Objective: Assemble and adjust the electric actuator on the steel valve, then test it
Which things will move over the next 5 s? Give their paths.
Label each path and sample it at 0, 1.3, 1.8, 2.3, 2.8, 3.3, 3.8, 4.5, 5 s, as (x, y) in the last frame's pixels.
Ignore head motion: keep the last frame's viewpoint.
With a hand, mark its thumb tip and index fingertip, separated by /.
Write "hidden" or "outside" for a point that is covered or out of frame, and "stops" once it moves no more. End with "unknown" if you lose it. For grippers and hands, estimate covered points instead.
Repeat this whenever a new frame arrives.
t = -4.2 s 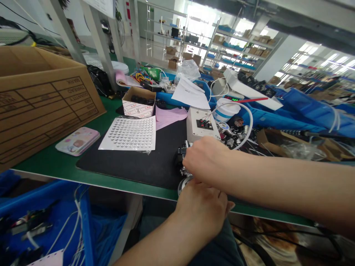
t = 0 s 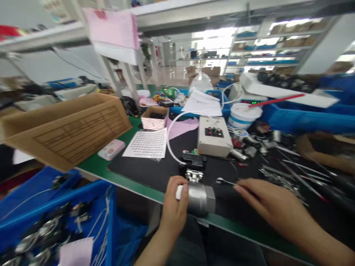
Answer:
steel valve with black electric actuator: (194, 180) (197, 181) (196, 177) (194, 173) (195, 171) (196, 168) (191, 171) (191, 171) (198, 179)
small silver wrench: (227, 183) (215, 166) (211, 163) (208, 160) (206, 158) (216, 166) (227, 175) (236, 162) (256, 170)
left hand: (184, 184)/(189, 185) (202, 209)/(193, 186) unknown
right hand: (240, 188)/(238, 187) (229, 177)/(230, 180) unknown

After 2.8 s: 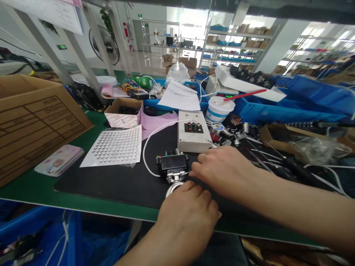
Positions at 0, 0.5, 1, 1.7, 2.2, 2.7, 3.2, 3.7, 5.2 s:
steel valve with black electric actuator: (175, 175) (176, 172) (171, 179) (170, 179) (179, 187) (192, 196) (200, 193) (198, 189) (199, 187)
small silver wrench: (187, 174) (200, 182) (212, 189) (220, 169) (240, 176) stops
left hand: (218, 210)/(211, 213) (210, 201)/(207, 204) (177, 204)/(185, 202) (178, 202)/(186, 200) (157, 182)/(161, 169) (174, 180)/(160, 158) (193, 185)/(167, 147) (190, 177)/(167, 147) (192, 178)/(181, 147)
right hand: (201, 172)/(202, 178) (196, 168)/(206, 172) (201, 185)/(209, 189) (211, 170)/(214, 173) (196, 170)/(190, 169) (198, 164)/(190, 154) (207, 188)/(198, 148) (205, 178)/(197, 147) (208, 168)/(200, 146)

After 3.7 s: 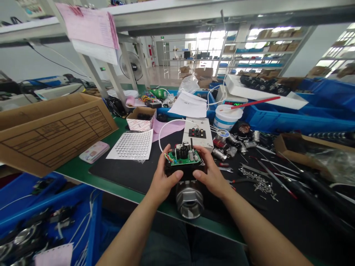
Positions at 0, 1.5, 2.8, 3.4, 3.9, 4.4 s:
left hand: (182, 170)/(169, 146) (183, 171)/(179, 147) (181, 165)/(179, 145) (183, 162)/(176, 141) (190, 145)/(187, 146) (196, 151)/(189, 150)
right hand: (193, 172)/(193, 148) (200, 166)/(198, 148) stops

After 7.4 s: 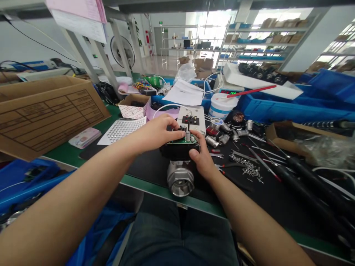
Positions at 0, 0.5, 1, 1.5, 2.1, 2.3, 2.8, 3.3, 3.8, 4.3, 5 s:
steel valve with black electric actuator: (180, 162) (180, 161) (180, 161) (181, 161) (180, 161) (180, 161) (180, 164) (175, 167) (177, 166) (179, 165) (175, 170)
left hand: (186, 133)/(179, 133) (185, 130)/(179, 133) (186, 131)/(179, 133) (186, 133)/(178, 134) (184, 134)/(180, 134) (184, 136)/(178, 134) (182, 140)/(175, 138) (174, 147)/(168, 144) (176, 144)/(171, 140) (173, 125)/(169, 130) (165, 137)/(164, 139)
right hand: (190, 149)/(191, 132) (189, 150)/(190, 132) (188, 150)/(190, 132) (190, 149)/(190, 132) (189, 148)/(190, 132) (188, 150)/(190, 132) (186, 155)/(188, 133) (171, 168)/(181, 137) (176, 164)/(183, 136) (180, 160)/(186, 134) (171, 171)/(180, 138)

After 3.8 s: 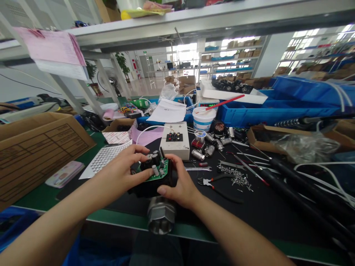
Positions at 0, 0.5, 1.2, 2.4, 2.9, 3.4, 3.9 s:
steel valve with black electric actuator: (158, 194) (159, 193) (155, 199) (159, 197) (159, 196) (161, 190) (161, 188)
left hand: (153, 170)/(151, 165) (147, 153)/(147, 155) (140, 166)/(143, 166) (153, 173)/(150, 169) (154, 168)/(149, 167) (159, 159)/(155, 159) (159, 157)/(158, 158)
right hand: (155, 193)/(164, 158) (160, 186)/(167, 156) (150, 202)/(161, 161) (156, 196)/(164, 160) (158, 189)/(165, 158) (164, 179)/(169, 154) (165, 177)/(170, 154)

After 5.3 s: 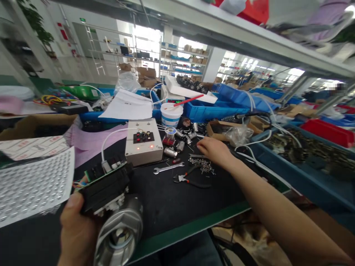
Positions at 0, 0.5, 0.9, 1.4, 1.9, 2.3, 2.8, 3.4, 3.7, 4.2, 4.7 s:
steel valve with black electric actuator: hidden (120, 209) (128, 200) (125, 202) (123, 203) (123, 203) (122, 204) (123, 204) (119, 213) (117, 218) (113, 207)
thin metal file with red end: (214, 164) (208, 158) (201, 165) outside outside outside outside (161, 263) (197, 186) (195, 161) hidden
right hand: (198, 149)/(197, 150) (207, 139)/(205, 140) (211, 154)/(202, 156) (129, 256)/outside (132, 247)/(128, 259) (136, 241)/(134, 257) (138, 243)/(135, 256) (140, 248)/outside (189, 173)/(185, 169) (189, 140)/(186, 139) (149, 125)/(149, 126)

